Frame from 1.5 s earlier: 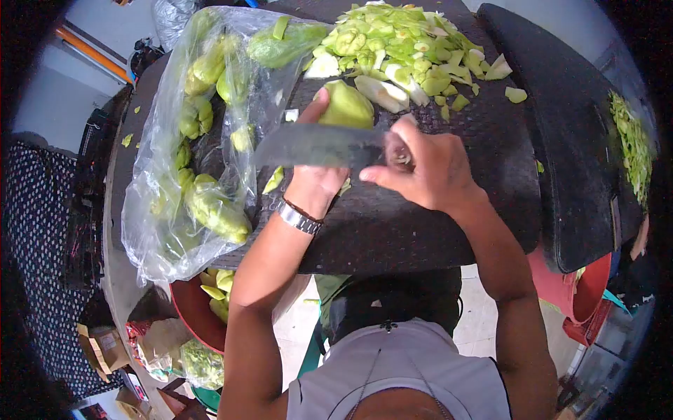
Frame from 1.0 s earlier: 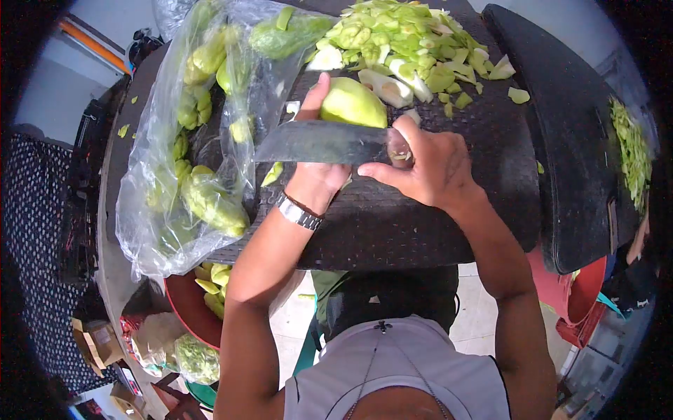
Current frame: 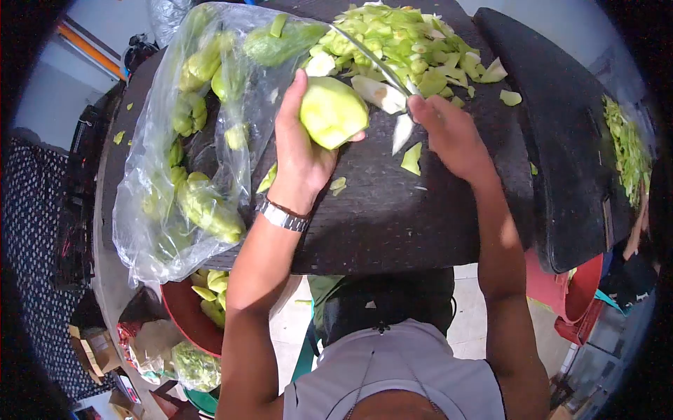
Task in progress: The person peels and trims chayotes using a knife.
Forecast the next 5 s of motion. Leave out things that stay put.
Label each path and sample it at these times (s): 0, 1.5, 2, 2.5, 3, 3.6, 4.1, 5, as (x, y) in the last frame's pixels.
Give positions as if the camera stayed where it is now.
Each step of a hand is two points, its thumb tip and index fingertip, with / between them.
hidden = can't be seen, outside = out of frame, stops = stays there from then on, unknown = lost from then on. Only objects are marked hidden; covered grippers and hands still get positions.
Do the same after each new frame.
large knife with red-brown handle: (385, 69) (335, 157) (340, 133) (377, 87) (333, 168) (391, 77) (345, 144) (380, 81)
peeled chayote: (333, 112) (350, 119) (354, 111) (349, 121) (345, 118) (351, 123) (355, 110) (349, 115)
left hand: (294, 73)/(333, 78) (318, 89)/(346, 95) (326, 87)/(352, 91) (313, 87)/(353, 86) (320, 90)/(358, 101) (324, 89)/(359, 89) (327, 93)/(365, 93) (309, 82)/(353, 87)
right hand: (406, 107)/(421, 118) (370, 172)/(398, 137) (374, 161)/(401, 140) (398, 123)/(421, 122) (361, 192)/(388, 151) (412, 108)/(431, 115) (377, 165)/(408, 147) (408, 113)/(418, 136)

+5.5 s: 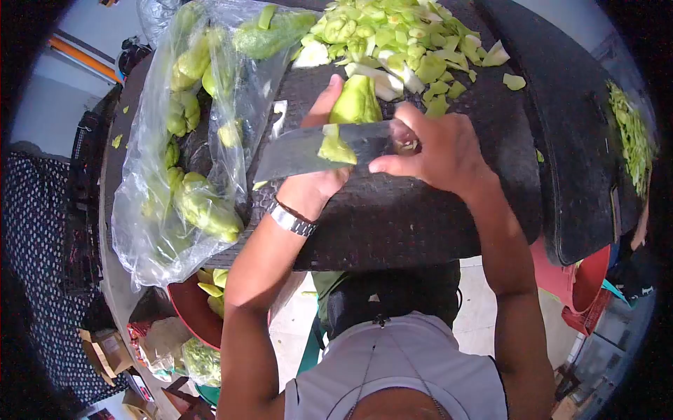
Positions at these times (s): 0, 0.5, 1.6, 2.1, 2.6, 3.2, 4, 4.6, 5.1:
large knife with red-brown handle: (339, 146) (331, 152) (406, 52) (331, 133) (344, 126) (381, 64) (337, 149) (337, 141) (385, 61)
peeled chayote: (355, 107) (348, 106) (338, 109) (347, 98) (347, 102) (340, 108) (351, 100) (358, 100) (346, 112)
left hand: (330, 79)/(372, 90) (315, 72)/(366, 77) (308, 73)/(344, 76) (319, 77)/(359, 83) (313, 79)/(349, 81) (307, 77)/(345, 77) (318, 72)/(366, 81) (319, 74)/(368, 83) (318, 72)/(359, 81)
right hand: (380, 156)/(411, 130) (365, 174)/(399, 137) (429, 84)/(451, 101) (365, 162)/(396, 133) (377, 155)/(409, 127) (406, 97)/(427, 106) (379, 169)/(407, 138) (386, 151)/(415, 124) (411, 94)/(430, 112)

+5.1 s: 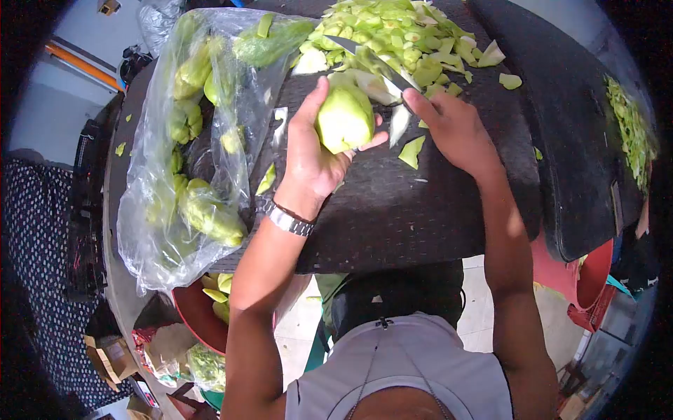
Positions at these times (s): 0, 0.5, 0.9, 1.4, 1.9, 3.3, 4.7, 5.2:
large knife with red-brown handle: (381, 66) (339, 108) (329, 142) (344, 116) (362, 92) (343, 138) (342, 133) (361, 116)
peeled chayote: (344, 117) (329, 119) (337, 112) (335, 111) (337, 118) (341, 102) (358, 108) (362, 130)
left hand: (315, 79)/(356, 87) (306, 87)/(337, 90) (308, 91)/(339, 96) (302, 92)/(330, 88) (303, 83)/(336, 87) (311, 79)/(343, 84) (328, 83)/(353, 92) (332, 88)/(355, 96)
right hand: (406, 97)/(427, 114) (377, 137)/(392, 128) (357, 172)/(389, 147) (384, 139)/(405, 126) (390, 124)/(414, 123) (382, 158)/(407, 137) (389, 150)/(409, 132) (396, 131)/(421, 112)

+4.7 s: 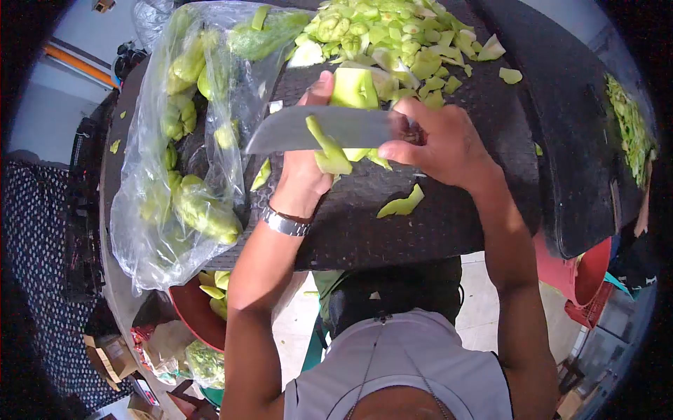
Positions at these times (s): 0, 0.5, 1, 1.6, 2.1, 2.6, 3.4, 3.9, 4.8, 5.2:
large knife with red-brown handle: (339, 127) (358, 109) (369, 66) (324, 146) (355, 116) (351, 92) (339, 117) (403, 44) (422, 114) (401, 132)
peeled chayote: (355, 101) (360, 124) (333, 108) (338, 101) (337, 96) (337, 115) (341, 94) (346, 111) (334, 135) (348, 158)
left hand: (324, 75)/(350, 85) (328, 81)/(352, 89) (315, 71)/(340, 76) (296, 84)/(338, 83) (293, 75)/(346, 73) (310, 83)/(345, 81) (306, 84)/(343, 86) (322, 83)/(355, 85) (297, 101)/(337, 94) (312, 118)/(343, 119)
right hand: (387, 144)/(408, 126) (395, 125)/(420, 105) (399, 98)/(424, 103) (366, 161)/(395, 131) (402, 128)/(418, 104) (390, 120)/(410, 112) (383, 138)/(402, 123) (426, 74)/(438, 93) (449, 163)/(407, 192) (416, 192)/(389, 214)

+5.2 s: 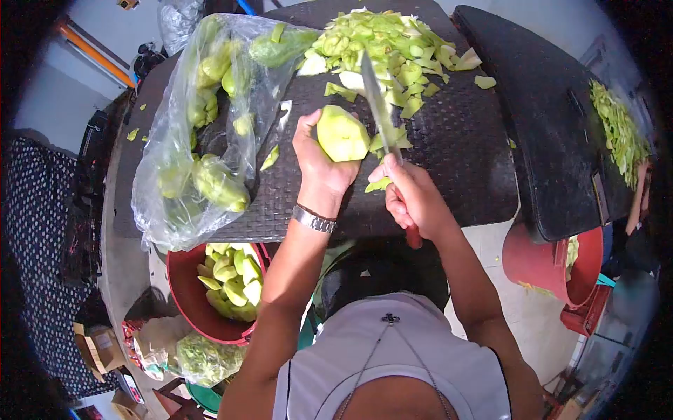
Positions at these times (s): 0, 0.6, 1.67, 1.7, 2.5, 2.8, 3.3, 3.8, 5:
large knife with red-brown handle: (381, 113) (365, 133) (360, 158) (360, 158) (360, 176) (362, 169) (419, 134) (351, 149) (360, 171)
peeled chayote: (342, 133) (362, 152) (361, 165) (361, 165) (348, 171) (354, 162) (345, 161) (345, 161) (360, 159)
left hand: (316, 106)/(339, 108) (333, 122)/(363, 124) (323, 130)/(347, 131) (321, 131)/(343, 132) (330, 182)/(361, 146) (326, 169)/(360, 140) (322, 167)/(357, 116) (319, 184)/(317, 131) (349, 189)/(357, 140)
right hand: (392, 155)/(374, 181) (390, 170)/(376, 182) (384, 196)/(376, 163) (383, 195)/(374, 166) (376, 196)/(381, 185) (379, 194)/(384, 184) (418, 177)/(420, 181) (400, 180)/(404, 174) (405, 175)/(389, 165)

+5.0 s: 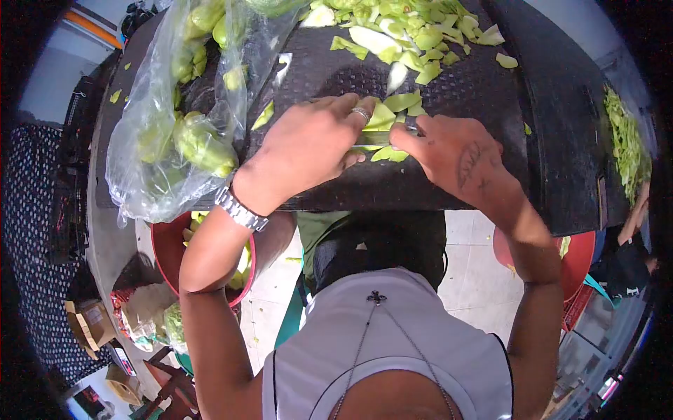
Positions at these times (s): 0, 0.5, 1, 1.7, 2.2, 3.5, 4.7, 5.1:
large knife with red-brown handle: (370, 138) (371, 125) (373, 112) (373, 115) (386, 119) (432, 55) (471, 2) (476, 18)
peeled chayote: (372, 124) (372, 122) (375, 119) (377, 119) (389, 123) (311, 103) (405, 51) (414, 40)
left hand: (356, 157)/(370, 102) (355, 146)/(370, 91) (358, 144)/(369, 92) (378, 145)/(385, 96) (378, 146)/(401, 98) (322, 124)/(314, 86) (371, 25)/(419, 29) (396, 18)/(425, 31)
right hand: (421, 147)/(405, 134) (417, 140)/(404, 124) (411, 124)/(405, 104) (403, 124)/(405, 110) (422, 137)/(411, 119) (471, 86)/(480, 80) (464, 31)/(450, 35) (459, 32)/(444, 57)

